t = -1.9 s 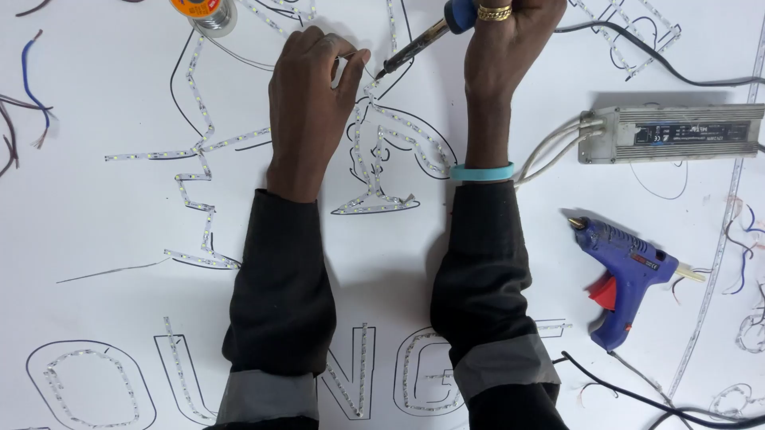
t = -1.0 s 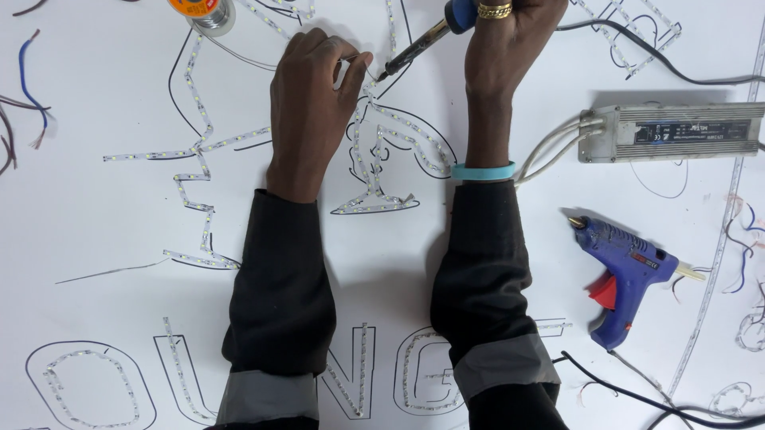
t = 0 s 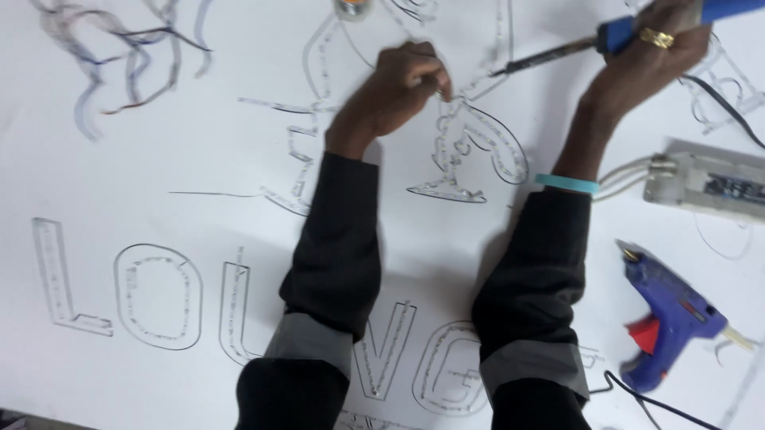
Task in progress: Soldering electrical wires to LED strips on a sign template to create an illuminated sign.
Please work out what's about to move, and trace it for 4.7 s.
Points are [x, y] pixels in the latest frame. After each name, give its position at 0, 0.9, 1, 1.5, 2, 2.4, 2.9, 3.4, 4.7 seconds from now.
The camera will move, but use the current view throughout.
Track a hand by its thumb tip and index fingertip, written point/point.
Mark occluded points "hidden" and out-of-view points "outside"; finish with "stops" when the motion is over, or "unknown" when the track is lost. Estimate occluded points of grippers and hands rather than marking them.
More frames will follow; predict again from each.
blue-handled soldering iron: [619, 35] [615, 32] [616, 31] [613, 33] [602, 39] [567, 41] [559, 41] [559, 41] [626, 41]
thin silver solder wire: [381, 60] [399, 68] [399, 68] [399, 68] [399, 68] [399, 68] [399, 68] [399, 68] [368, 36]
left hand: [438, 81]/[448, 102] [249, 35]/[259, 30] [272, 69]/[278, 64] [162, 73]/[166, 71] [437, 111]/[439, 108] [433, 108]/[438, 111] [438, 108]/[442, 110] [437, 108]/[441, 110] [446, 74]/[447, 74]
right hand: outside/[651, 29] [692, 6]/[643, 13] [684, 1]/[643, 20] [690, 5]/[646, 14] [674, 4]/[625, 23] [613, 3]/[595, 49] outside/[586, 34] [599, 4]/[590, 48] [675, 29]/[665, 62]

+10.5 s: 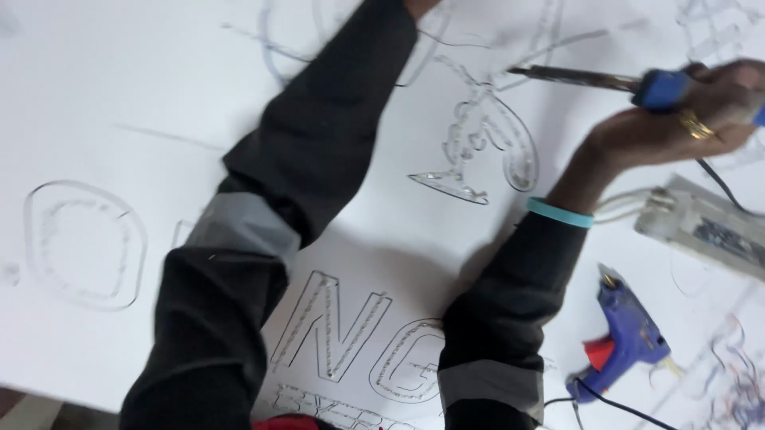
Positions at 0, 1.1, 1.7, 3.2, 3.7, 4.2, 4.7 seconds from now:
blue-handled soldering iron: [661, 90] [640, 91] [611, 77] [601, 72] [665, 93] [687, 104] [689, 103]
short blue wire: hidden hidden [447, 85] [443, 90] [483, 68] [423, 162] [518, 38]
right hand: [742, 99]/[699, 108] [713, 82]/[678, 97] [686, 57]/[645, 78] [670, 50]/[636, 78] [741, 89]/[700, 101] outside/[713, 132] outside/[715, 130]

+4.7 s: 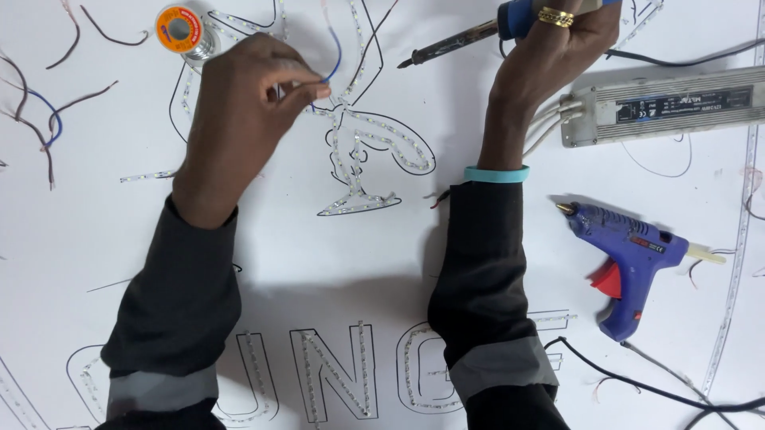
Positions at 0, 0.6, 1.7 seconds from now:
blue-handled soldering iron: [516, 18] [456, 51] [391, 73]
short blue wire: [338, 54] [401, 51] [417, 42]
left hand: [330, 87]/[324, 82] [390, 73]/[386, 63] [418, 63]/[424, 53]
right hand: outside/[561, 25] [493, 7]/[486, 32] [398, 38]/[432, 45]

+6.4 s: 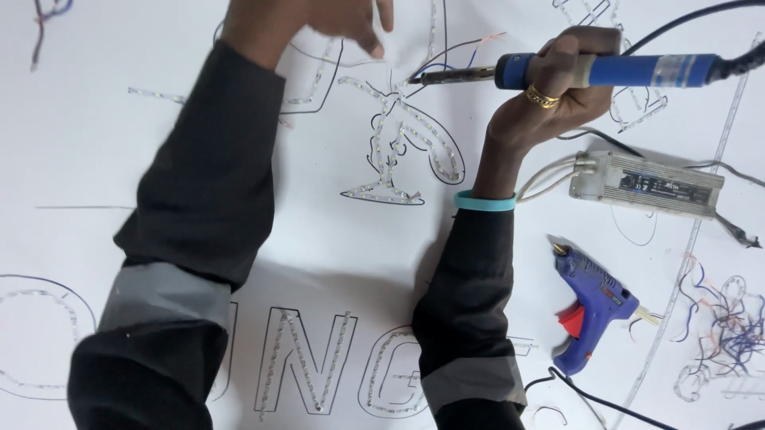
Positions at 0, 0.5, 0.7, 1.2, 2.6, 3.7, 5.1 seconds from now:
blue-handled soldering iron: [516, 72] [526, 62] [474, 58] [431, 50] [475, 45] [478, 45] [381, 30]
thin silver solder wire: hidden [205, 5] [183, 9] [166, 33] [166, 33] [166, 33] [143, 31]
short brown wire: hidden [232, 99] [232, 99] hidden hidden [168, 214] [254, 190]
left hand: [379, 70]/[387, 39] [187, 61]/[196, 61] [164, 82]/[179, 73] [238, 134]/[253, 141] [88, 35]/[107, 33] [182, 240]/[174, 224] [160, 110]/[168, 129]
right hand: [562, 57]/[545, 81] [584, 41]/[550, 60] [538, 33]/[498, 41] [478, 10]/[456, 34] [518, 28]/[501, 55] [517, 30]/[501, 57] outside/[420, 28]

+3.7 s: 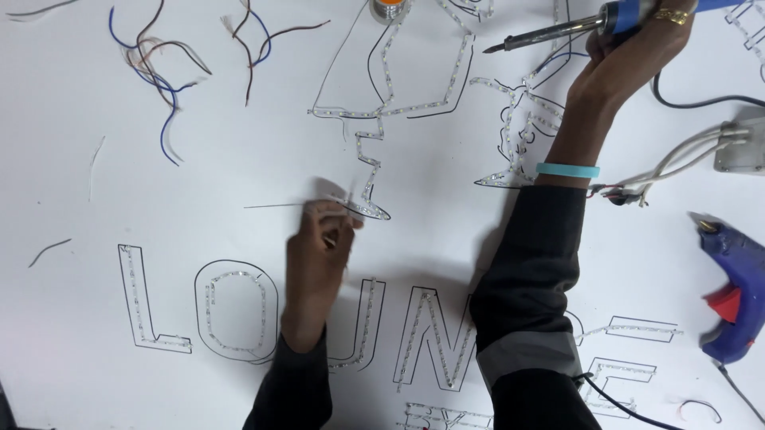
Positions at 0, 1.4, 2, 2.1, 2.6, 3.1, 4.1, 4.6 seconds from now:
blue-handled soldering iron: [623, 16] [526, 18] [565, 18] [561, 18] [531, 31] [488, 44] [482, 47] [483, 48]
thin silver solder wire: [337, 53] [321, 53] [316, 39] [314, 42] [336, 32] [355, 47] [365, 61] [364, 63]
short brown wire: [338, 201] [406, 176] stops
left hand: [350, 221]/[342, 209] [332, 116]/[334, 131] [308, 91]/[319, 113] [310, 97]/[321, 111] [396, 85]/[391, 86] [395, 87]/[388, 86] stops
right hand: outside/[648, 24] outside/[565, 9] outside/[601, 11] outside/[596, 14] outside/[557, 12] outside/[515, 27] outside/[516, 46] [523, 0]/[520, 42]

